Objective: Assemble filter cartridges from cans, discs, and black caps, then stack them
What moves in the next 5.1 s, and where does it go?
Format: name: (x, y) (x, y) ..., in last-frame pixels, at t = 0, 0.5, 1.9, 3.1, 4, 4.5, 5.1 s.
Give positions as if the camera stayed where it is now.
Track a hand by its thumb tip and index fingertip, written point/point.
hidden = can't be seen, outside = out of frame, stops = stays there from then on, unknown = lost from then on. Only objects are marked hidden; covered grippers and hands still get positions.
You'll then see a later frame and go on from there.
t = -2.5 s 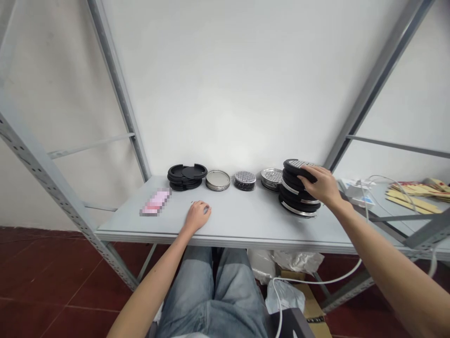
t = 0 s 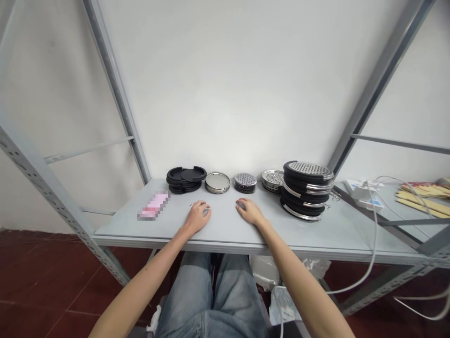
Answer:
shallow round metal can: (217, 181) (217, 181) (217, 181) (218, 181) (219, 180) (228, 192) (225, 208)
left hand: (209, 210)/(210, 209) (218, 205)/(220, 202) (216, 206)/(219, 205) (212, 188)/(213, 192) (213, 185)/(215, 187) (221, 201)/(223, 202) (220, 221)/(220, 216)
right hand: (237, 207)/(236, 203) (238, 206)/(236, 203) (240, 205)/(237, 204) (241, 203)/(238, 203) (243, 202)/(240, 202) (246, 199)/(244, 196) (247, 199)/(243, 200)

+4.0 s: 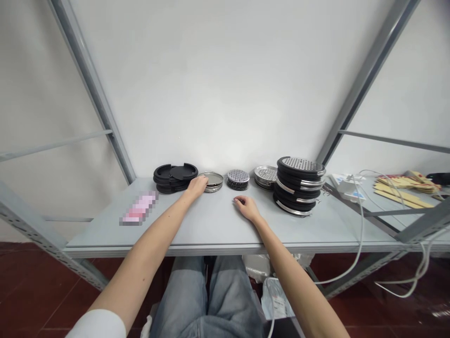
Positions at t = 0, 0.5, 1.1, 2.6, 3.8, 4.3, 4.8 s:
shallow round metal can: (211, 178) (221, 190) (218, 208) (214, 206) stops
perforated metal disc: (238, 176) (238, 176) (238, 176) (236, 176) (223, 194) (215, 203) (214, 206)
left hand: (204, 183)/(207, 185) (213, 200)/(215, 201) (213, 222)/(213, 217) (210, 218)/(211, 214) (204, 210)/(205, 209) (199, 207)/(204, 204) (207, 214)/(209, 208)
right hand: (236, 200)/(233, 201) (240, 196)/(237, 193) (240, 197)/(236, 198) (238, 192)/(236, 183) (233, 206)/(224, 197) (233, 211)/(222, 206) (232, 209)/(227, 208)

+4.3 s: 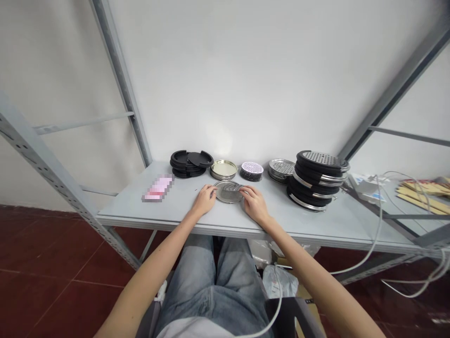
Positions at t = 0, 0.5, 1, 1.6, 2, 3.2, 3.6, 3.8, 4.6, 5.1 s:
left hand: (214, 192)/(218, 189) (221, 198)/(223, 193) (222, 198)/(222, 194) (218, 195)/(220, 190) (219, 196)/(221, 193) stops
right hand: (247, 198)/(237, 192) (246, 197)/(241, 194) (239, 187)/(238, 188) (238, 187)/(237, 189) (236, 185)/(235, 186) (240, 188)/(239, 189) stops

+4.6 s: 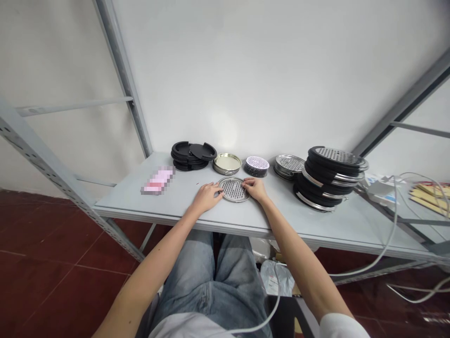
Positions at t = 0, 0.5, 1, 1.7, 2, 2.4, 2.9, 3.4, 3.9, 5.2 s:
left hand: (223, 194)/(224, 189) (223, 194)/(224, 190) (221, 184)/(221, 182) (229, 183)/(228, 182) (229, 184)/(228, 182) (228, 184)/(228, 186) (227, 183)/(227, 181) (226, 192)/(226, 186) (224, 191)/(225, 188) (223, 187)/(224, 188)

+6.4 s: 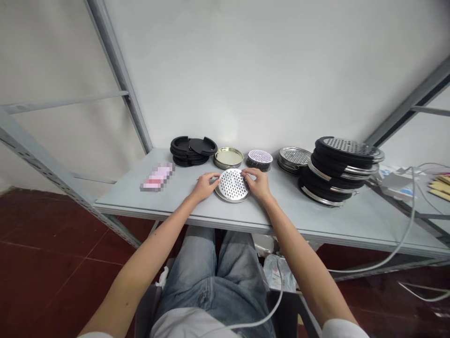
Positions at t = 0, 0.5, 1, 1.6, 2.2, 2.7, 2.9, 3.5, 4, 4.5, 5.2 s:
left hand: (219, 179)/(221, 176) (228, 204)/(228, 178) (227, 207)/(227, 178) (227, 208)/(226, 179) (229, 207)/(226, 183) (224, 194)/(224, 181) (224, 191)/(224, 181) (232, 186)/(229, 177) (230, 187)/(229, 179) (230, 187)/(231, 179) (236, 204)/(232, 179)
right hand: (244, 172)/(240, 173) (244, 175)/(240, 177) (239, 177)/(235, 179) (241, 180)/(236, 183) (245, 180)/(242, 184) (250, 177)/(247, 183) (251, 176)/(248, 182) (247, 174)/(242, 180) (245, 177)/(242, 177) stops

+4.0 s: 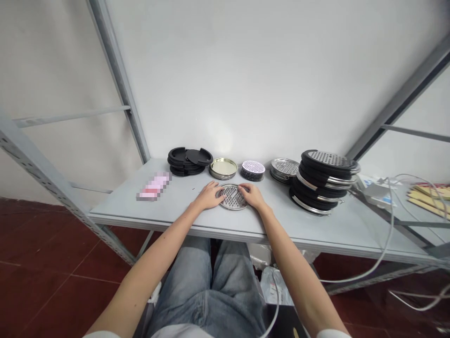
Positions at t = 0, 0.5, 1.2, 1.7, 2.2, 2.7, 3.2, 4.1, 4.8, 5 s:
left hand: (225, 197)/(224, 189) (225, 197)/(226, 189) (231, 214)/(227, 189) (231, 212)/(226, 189) (231, 212)/(226, 189) (230, 212)/(226, 189) (230, 212)/(226, 189) (229, 205)/(225, 187) (226, 200)/(224, 187) (226, 200)/(225, 187)
right hand: (239, 187)/(236, 187) (235, 189)/(234, 188) (235, 190)/(233, 188) (235, 194)/(233, 188) (235, 193)/(233, 189) (236, 191)/(232, 191) (236, 189)/(235, 194) (245, 180)/(239, 185) stops

